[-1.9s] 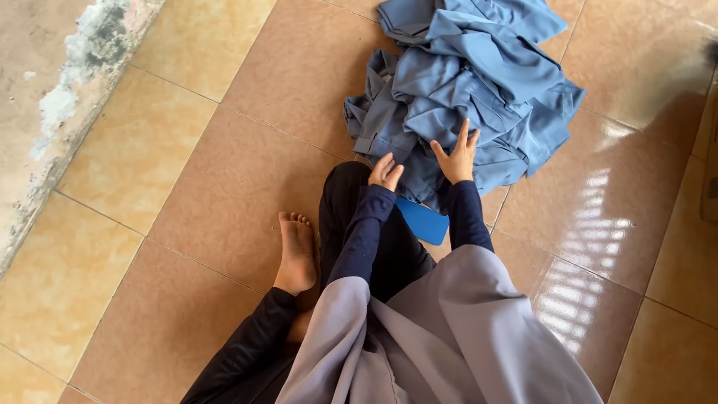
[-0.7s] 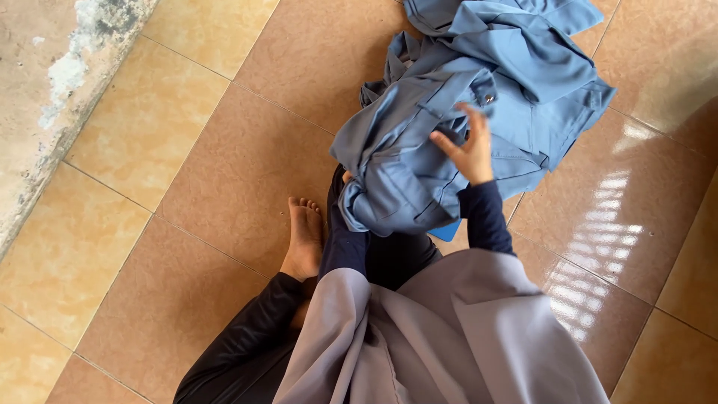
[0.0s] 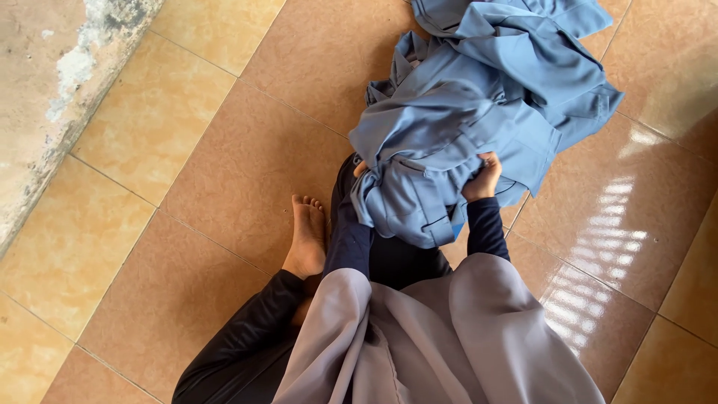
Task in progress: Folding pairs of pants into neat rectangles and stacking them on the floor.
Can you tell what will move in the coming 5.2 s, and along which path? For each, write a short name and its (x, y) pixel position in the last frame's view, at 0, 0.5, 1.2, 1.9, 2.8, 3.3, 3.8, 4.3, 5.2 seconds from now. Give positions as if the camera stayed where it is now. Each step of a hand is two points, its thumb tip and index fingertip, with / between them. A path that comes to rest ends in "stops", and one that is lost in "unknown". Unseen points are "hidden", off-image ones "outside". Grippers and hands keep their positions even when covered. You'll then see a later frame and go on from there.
blue-gray pants: (426, 159) (368, 133) (185, 256) (202, 245) (194, 250) (196, 257) (180, 267) (119, 304) (152, 284)
left hand: (340, 230)/(329, 205) (283, 199)/(301, 203) (183, 284)/(184, 307) (288, 254)/(272, 248) (178, 283)/(188, 307) (195, 317)/(170, 337) (165, 313)/(154, 341) (119, 351)/(96, 363) (169, 294)/(185, 296)
right hand: (478, 149)/(468, 143) (420, 142)/(414, 133) (191, 236)/(194, 227) (270, 213)/(266, 207) (262, 216)/(259, 212) (259, 222)/(254, 216) (215, 254)/(204, 230) (102, 207)/(86, 211) (143, 303)/(110, 289)

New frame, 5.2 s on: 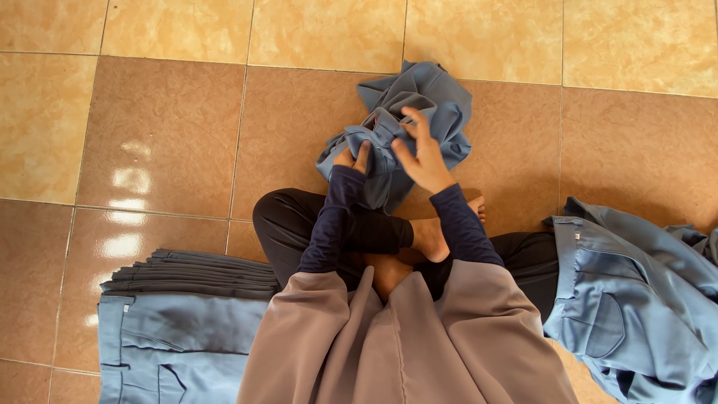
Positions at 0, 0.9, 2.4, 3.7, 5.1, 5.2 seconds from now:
blue-gray pants: (398, 132) (399, 132) (355, 127) (424, 132) (403, 123) (408, 95)
left hand: (371, 141)/(365, 152) (371, 135)/(368, 140) (285, 129)/(273, 117) (398, 196)/(389, 156) (276, 77)/(255, 58) (276, 50)/(259, 42)
right hand: (397, 141)/(406, 109) (395, 124)/(410, 107) (411, 176)/(419, 170) (469, 173)/(470, 168) (576, 133)/(571, 129) (610, 110)/(603, 105)

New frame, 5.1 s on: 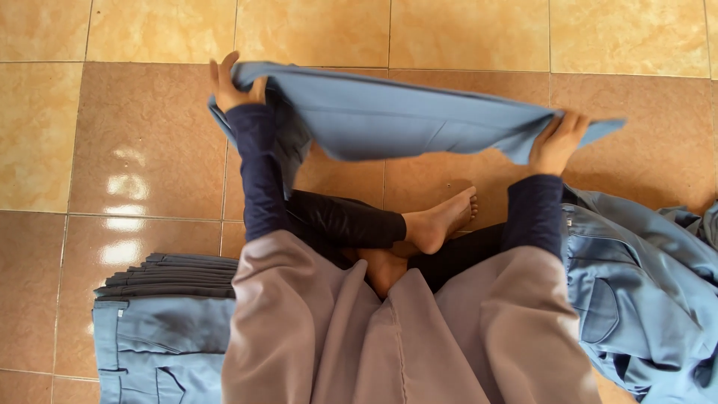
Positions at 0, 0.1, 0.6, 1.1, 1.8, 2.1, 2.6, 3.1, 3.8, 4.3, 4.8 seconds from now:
blue-gray pants: (387, 116) (390, 87) (351, 111) (352, 116) (352, 118) (358, 117) (371, 120) (354, 116) (331, 115) stops
left hand: (257, 75)/(234, 56) (255, 47)/(237, 40) (275, 157)/(268, 148) (334, 165)/(328, 153) (331, 168)/(326, 158) (330, 162)/(326, 156) (336, 162)/(332, 157) (339, 161)/(335, 156) (345, 150)/(346, 140) (336, 158)/(334, 143) (335, 161)/(335, 141)
right hand: (561, 118)/(556, 114) (592, 94)/(586, 89) (498, 159)/(513, 146) (510, 163)/(498, 173) (532, 158)/(521, 156) (561, 151)/(542, 147) (522, 135)/(541, 128) (421, 160)/(442, 150) (342, 177)/(348, 157) (432, 161)/(443, 153) (443, 161)/(447, 158)

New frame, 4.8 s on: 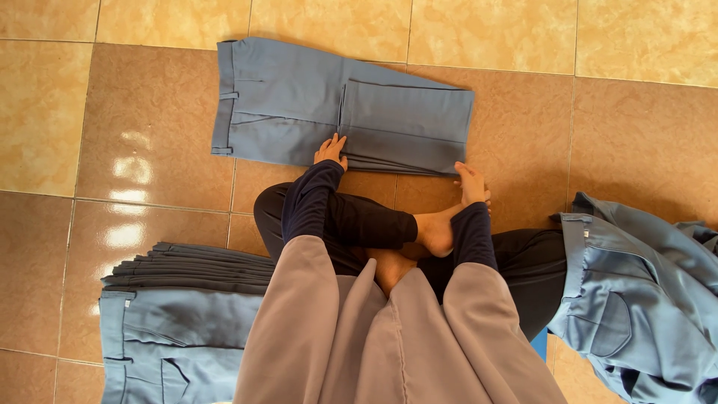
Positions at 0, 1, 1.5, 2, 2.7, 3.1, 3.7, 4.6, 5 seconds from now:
blue-gray pants: (344, 110) (427, 124) (404, 123) (389, 126) (393, 120) (388, 122) (411, 114) (409, 122) (410, 121)
left hand: (344, 157)/(344, 136) (354, 144)/(350, 143) (354, 135)/(353, 142) (332, 139)/(326, 141) (329, 149)/(319, 125) (379, 181)/(365, 187) (360, 157)/(343, 146) (363, 167)/(347, 159) (368, 158)/(358, 148)
right hand: (454, 163)/(457, 160) (488, 139)/(503, 125) (370, 154)/(378, 134) (341, 182)/(339, 160) (416, 181)/(417, 168) (431, 175)/(436, 146) (421, 176)/(429, 163) (426, 185)/(437, 177) (431, 178)/(438, 166)

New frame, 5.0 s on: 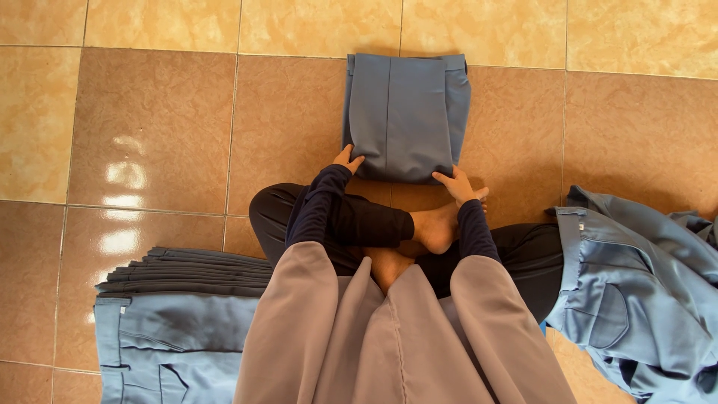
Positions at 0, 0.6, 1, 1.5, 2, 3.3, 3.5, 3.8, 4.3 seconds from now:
left hand: (364, 156)/(354, 146) (358, 147)/(351, 143) (366, 169)/(345, 150) (360, 159)/(340, 151) (360, 164)/(336, 143) (365, 161)/(356, 170) (375, 176)/(363, 176) (354, 155)/(341, 151) (348, 149)/(335, 143)
right hand: (428, 174)/(435, 162) (419, 161)/(437, 157) (416, 172)/(438, 164) (428, 168)/(457, 164) (422, 162)/(447, 157) (409, 153)/(414, 134) (455, 159)/(479, 141) (428, 169)/(459, 151) (447, 155)/(455, 150)

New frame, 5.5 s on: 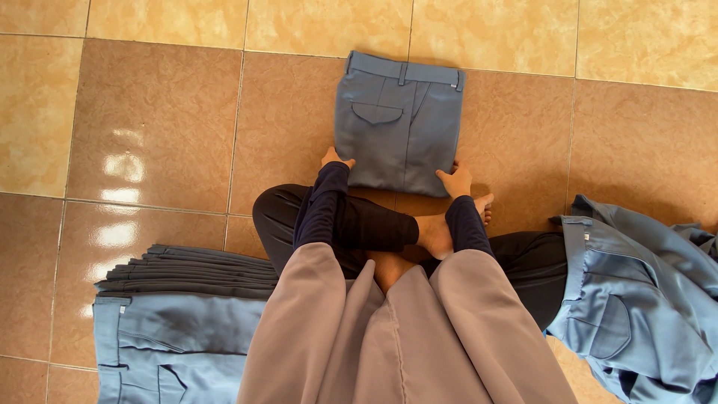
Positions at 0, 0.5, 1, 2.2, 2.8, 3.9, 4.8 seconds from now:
blue-gray pants: (398, 126) (399, 146) (403, 141) (148, 285) (195, 340) (178, 354) (174, 354)
left hand: (355, 160)/(334, 150) (366, 145)/(346, 148) (364, 142)/(353, 147) (119, 357)/(138, 351) (211, 385)/(217, 383) outside (199, 342)/(158, 363)
right hand: (436, 171)/(450, 163) (438, 156)/(455, 164) (438, 149)/(461, 145) (172, 258)/(191, 208) (210, 301)/(209, 293) (224, 312)/(229, 304) (181, 353)/(148, 331)

